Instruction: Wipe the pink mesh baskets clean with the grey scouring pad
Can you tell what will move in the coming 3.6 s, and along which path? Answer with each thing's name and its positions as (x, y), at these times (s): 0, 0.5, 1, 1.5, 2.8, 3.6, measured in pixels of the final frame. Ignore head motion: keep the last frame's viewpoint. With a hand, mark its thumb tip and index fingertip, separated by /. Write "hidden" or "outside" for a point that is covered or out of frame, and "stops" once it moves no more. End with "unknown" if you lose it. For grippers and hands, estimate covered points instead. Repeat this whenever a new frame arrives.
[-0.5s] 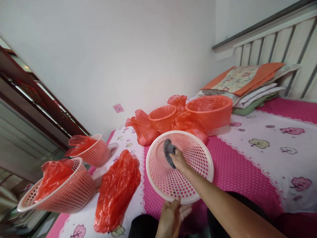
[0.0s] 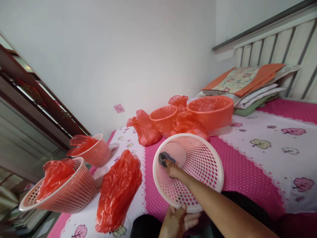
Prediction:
light pink mesh basket: (188, 173) (183, 171) (178, 167) (177, 165) (185, 173) (177, 167)
grey scouring pad: hidden (163, 165) (162, 171) (161, 177) (165, 160) (162, 170)
left hand: (185, 202)/(185, 203) (179, 198)/(175, 203) (174, 193)/(174, 195) (175, 194)/(172, 192) (192, 204)/(188, 204) (180, 195)/(178, 198)

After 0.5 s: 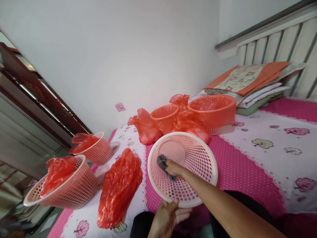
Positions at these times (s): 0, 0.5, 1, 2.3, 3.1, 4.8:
light pink mesh basket: (183, 169) (178, 165) (177, 164) (185, 172) (177, 165) (190, 175)
grey scouring pad: (163, 163) (162, 169) (161, 176) (165, 159) (162, 169) (167, 158)
left hand: (179, 196)/(175, 201) (174, 191)/(174, 193) (175, 192)/(172, 190) (191, 202)/(187, 202) (179, 193)/(178, 196) (192, 206)/(186, 198)
right hand: (163, 171)/(162, 168) (163, 171)/(160, 170) (160, 171)/(157, 170) (156, 157)/(156, 158) (161, 175)/(159, 172) (165, 164)/(161, 160)

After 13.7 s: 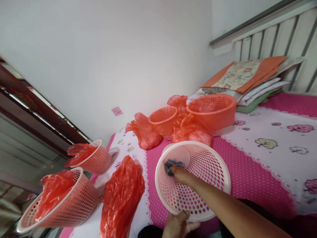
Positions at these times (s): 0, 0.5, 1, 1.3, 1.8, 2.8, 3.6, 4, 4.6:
light pink mesh basket: (193, 181) (189, 176) (185, 174) (185, 173) (179, 171) hidden (191, 177) (194, 181) (193, 178)
grey scouring pad: (171, 166) (171, 172) (171, 178) (175, 188) (168, 183) (178, 155) (169, 156) (173, 160) (177, 167)
left hand: (190, 210)/(187, 206) (191, 211)/(187, 201) (187, 206)/(183, 195) stops

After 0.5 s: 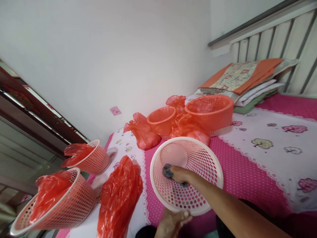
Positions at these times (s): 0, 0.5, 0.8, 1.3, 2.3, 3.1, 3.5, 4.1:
light pink mesh basket: (187, 176) (183, 174) (183, 173) (177, 171) hidden (189, 178) (192, 181) (191, 178)
grey scouring pad: (169, 172) (169, 179) (173, 188) (166, 184) (176, 155) (167, 156) (171, 161) (175, 167)
left hand: (189, 211)/(185, 201) (185, 206)/(181, 195) stops

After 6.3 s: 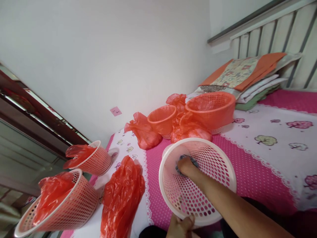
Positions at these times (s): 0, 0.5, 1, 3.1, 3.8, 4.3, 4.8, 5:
grey scouring pad: (184, 163) (174, 159) (174, 154) hidden (168, 161) (171, 165) (174, 169) (175, 170)
left hand: (195, 213)/(193, 208) (193, 210)/(189, 204) (192, 208)/(187, 208) (191, 211)/(187, 207) (190, 211)/(186, 207) (188, 210)/(183, 205) stops
right hand: (173, 164)/(175, 162) (170, 164)/(168, 165) (177, 157)/(171, 154) unknown

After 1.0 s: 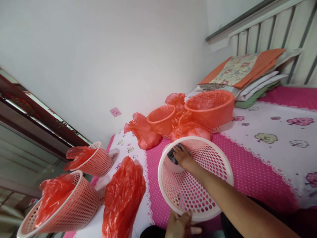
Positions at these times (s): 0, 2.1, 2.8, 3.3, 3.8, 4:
grey scouring pad: (174, 153) hidden (168, 161) (171, 164) (174, 168) (176, 170)

